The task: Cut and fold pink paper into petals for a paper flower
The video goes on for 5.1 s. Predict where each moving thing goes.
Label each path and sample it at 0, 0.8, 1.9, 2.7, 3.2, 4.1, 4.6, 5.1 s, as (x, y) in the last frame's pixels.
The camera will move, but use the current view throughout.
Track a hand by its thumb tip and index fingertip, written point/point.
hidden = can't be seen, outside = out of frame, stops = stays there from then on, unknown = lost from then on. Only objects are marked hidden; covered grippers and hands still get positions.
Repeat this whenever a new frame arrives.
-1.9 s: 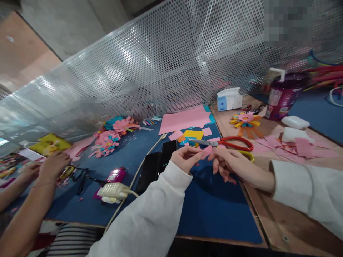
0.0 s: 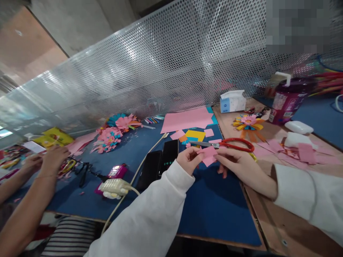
left hand: (207, 153)/(204, 154) (208, 157)/(203, 147) (212, 161)/(206, 156) (213, 163)/(209, 157) (211, 163)/(210, 158) (212, 163)/(206, 148) (216, 167)/(210, 152) (216, 163)/(212, 157)
right hand: (214, 158)/(213, 161) (214, 161)/(209, 156) (215, 159)/(215, 161) (216, 159)/(217, 161) (216, 154)/(221, 161) (213, 160)/(221, 166) (213, 163)/(218, 166) (214, 164)/(217, 164)

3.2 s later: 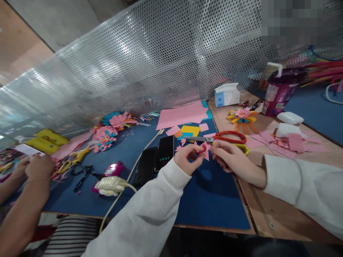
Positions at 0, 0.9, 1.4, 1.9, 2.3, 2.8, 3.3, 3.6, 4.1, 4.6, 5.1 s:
left hand: (204, 157)/(204, 152) (205, 157)/(200, 143) (209, 160)/(204, 146) (209, 156)/(206, 151) (208, 155)/(205, 150) (207, 153)/(201, 148) (205, 151)/(201, 147) stops
right hand: (209, 148)/(214, 155) (207, 154)/(214, 160) (207, 157)/(212, 160) (208, 158)/(210, 158) (207, 154)/(209, 157) (205, 156)/(205, 155) (206, 155)/(208, 161) (205, 154)/(208, 160) (206, 156)/(208, 159) (207, 156)/(210, 160) (212, 158)/(213, 160)

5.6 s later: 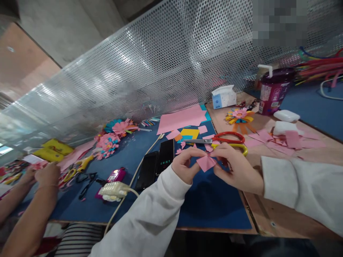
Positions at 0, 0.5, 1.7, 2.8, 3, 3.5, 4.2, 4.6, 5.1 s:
small pink paper square: (206, 163) (205, 165) (198, 153) (205, 154) (205, 154) (204, 155) (203, 156) (205, 161) (201, 154)
left hand: (208, 160)/(207, 157) (206, 161)/(208, 159) (200, 155)/(200, 149) (206, 155)/(203, 153) (205, 154)/(204, 153) (204, 154)/(202, 156) (204, 156)/(202, 159) (205, 161)/(202, 164) (200, 156)/(199, 160)
right hand: (216, 164)/(208, 158) (215, 165)/(211, 168) (212, 157)/(205, 155) (212, 153)/(208, 153) (211, 154)/(208, 153) (211, 152)/(208, 153) (210, 150)/(209, 154) (210, 151)/(207, 153) (206, 159)/(211, 160)

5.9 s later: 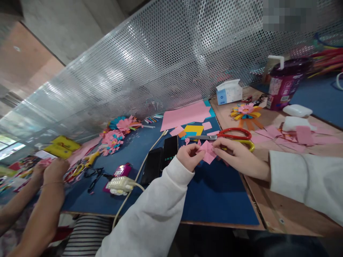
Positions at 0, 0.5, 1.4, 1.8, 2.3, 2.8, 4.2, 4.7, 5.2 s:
small pink paper square: (207, 152) (209, 153) (207, 153) (204, 151) (203, 150) (200, 144) (208, 143) stops
left hand: (207, 151)/(203, 155) (210, 154)/(208, 155) (208, 154)/(205, 153) (203, 150)/(202, 149) (202, 152)/(204, 146) (200, 145)/(201, 142) unknown
right hand: (213, 149)/(213, 153) (212, 148)/(211, 152) (212, 151)/(210, 153) (212, 153)/(211, 154) (208, 151)/(207, 150) (206, 144)/(205, 146) (211, 143)/(208, 143) stops

